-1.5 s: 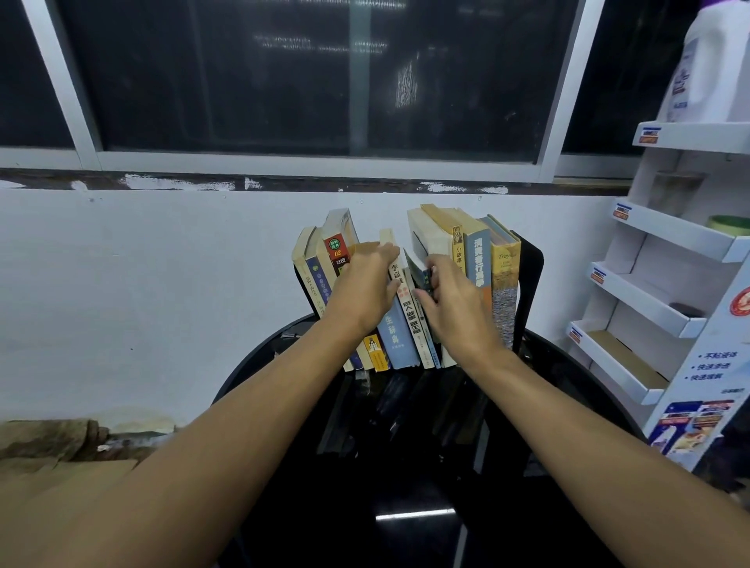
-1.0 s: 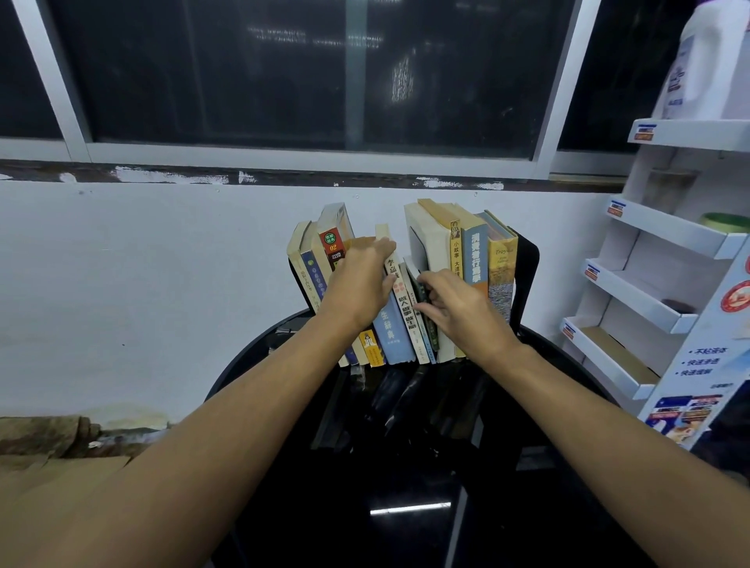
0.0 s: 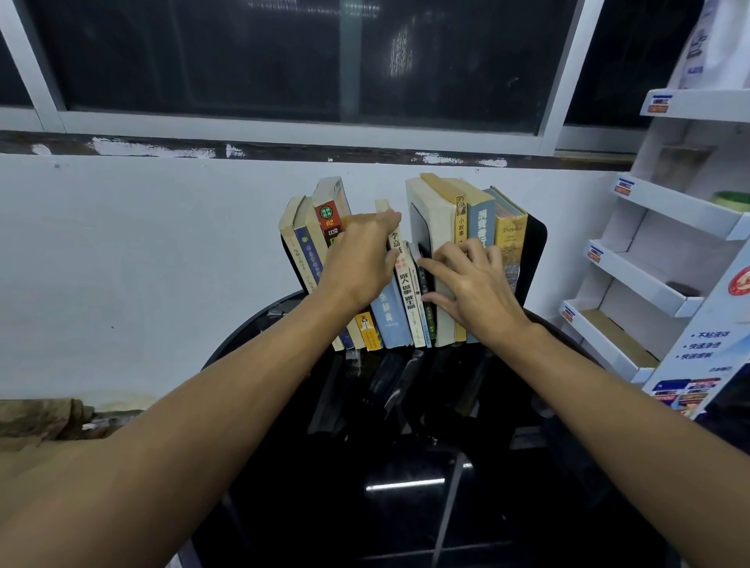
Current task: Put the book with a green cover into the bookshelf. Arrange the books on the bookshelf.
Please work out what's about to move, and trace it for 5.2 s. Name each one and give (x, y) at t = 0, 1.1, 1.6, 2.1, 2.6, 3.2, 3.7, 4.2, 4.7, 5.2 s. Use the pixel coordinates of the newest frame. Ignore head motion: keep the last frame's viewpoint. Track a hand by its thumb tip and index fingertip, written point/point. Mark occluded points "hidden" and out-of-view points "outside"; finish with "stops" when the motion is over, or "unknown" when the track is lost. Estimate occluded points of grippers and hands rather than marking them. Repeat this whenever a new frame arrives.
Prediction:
cream paperback book: (304, 272) (309, 286) (307, 277) (338, 256) (337, 251) (337, 251) (335, 249) (331, 256) (333, 268) (333, 268)
book with purple-blue spine: (314, 261) (322, 285) (321, 281) (352, 268) (351, 259) (351, 259) (350, 258) (342, 243) stops
book with black, red and yellow spine: (333, 231) (347, 277) (348, 279) (377, 273) (376, 274) (375, 274) (374, 275) (372, 263) (375, 251) (375, 251)
thick light blue dictionary: (388, 303) (377, 294) (376, 290) (401, 286) stops
white book with black Chinese title: (407, 287) (405, 296) (398, 287) (422, 282) stops
left hand: (393, 250)/(391, 224) (333, 315)/(301, 260) (347, 299)/(281, 251) (382, 294)/(319, 247) (389, 303)/(329, 261) (385, 301)/(328, 260) (380, 308)/(333, 263) (399, 308)/(352, 254) (396, 310)/(351, 257) (403, 311)/(356, 254)
right hand: (426, 301)/(428, 260) (380, 279)/(372, 243) (305, 233)/(283, 199) (340, 234)/(321, 209) (352, 250)/(324, 214) (359, 254)/(326, 211) (358, 253)/(331, 211) (373, 248)/(346, 181) (389, 258)/(385, 233) (389, 258)/(386, 231)

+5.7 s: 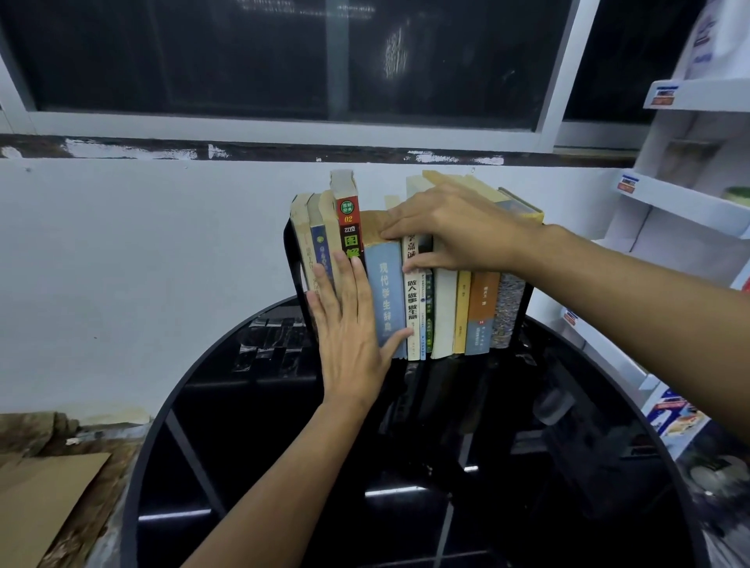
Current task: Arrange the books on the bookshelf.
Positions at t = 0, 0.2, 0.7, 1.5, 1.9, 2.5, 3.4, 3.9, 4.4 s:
left hand: (412, 324)/(347, 259) (411, 322)/(347, 259) (411, 324)/(347, 260) (429, 325)/(350, 258) (427, 323)/(349, 257) (425, 321)/(349, 256) (454, 318)/(370, 257) (450, 315)/(369, 256) (455, 316)/(384, 253)
right hand: (404, 270)/(386, 235) (405, 270)/(387, 236) (409, 270)/(390, 230) (431, 289)/(426, 271) (427, 286)/(425, 271) (425, 288)/(423, 268) (450, 254)/(450, 194) (449, 252)/(451, 195) (454, 255)/(452, 187)

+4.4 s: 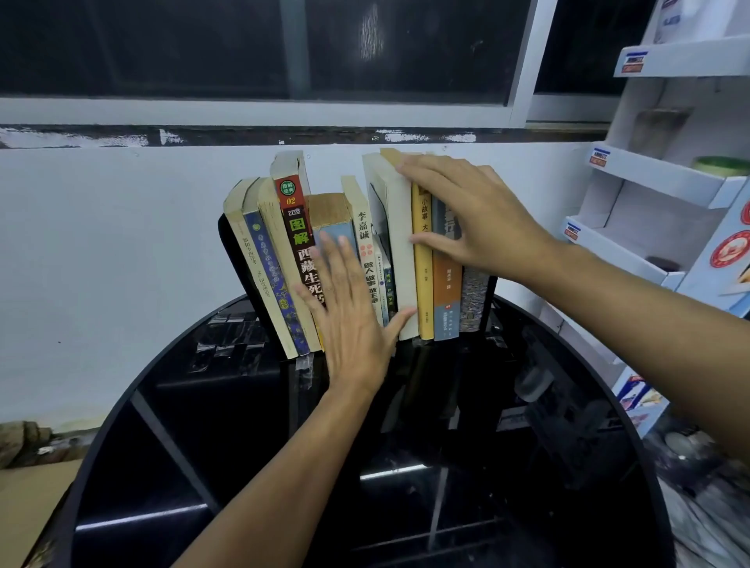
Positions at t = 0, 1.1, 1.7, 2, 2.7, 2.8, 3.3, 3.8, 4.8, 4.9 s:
left hand: (420, 302)/(339, 238) (428, 298)/(358, 231) (444, 302)/(376, 229) (442, 302)/(375, 229) (439, 300)/(376, 229) (439, 298)/(377, 228) (438, 295)/(375, 228) (457, 294)/(391, 223) (469, 295)/(402, 225) (468, 295)/(402, 225)
right hand: (413, 237)/(407, 164) (419, 244)/(400, 167) (439, 251)/(414, 160) (438, 248)/(416, 161) (434, 248)/(415, 164) (433, 247)/(415, 165) (438, 244)/(414, 160) (477, 229)/(464, 181) (468, 195)/(474, 191) (468, 196)/(474, 193)

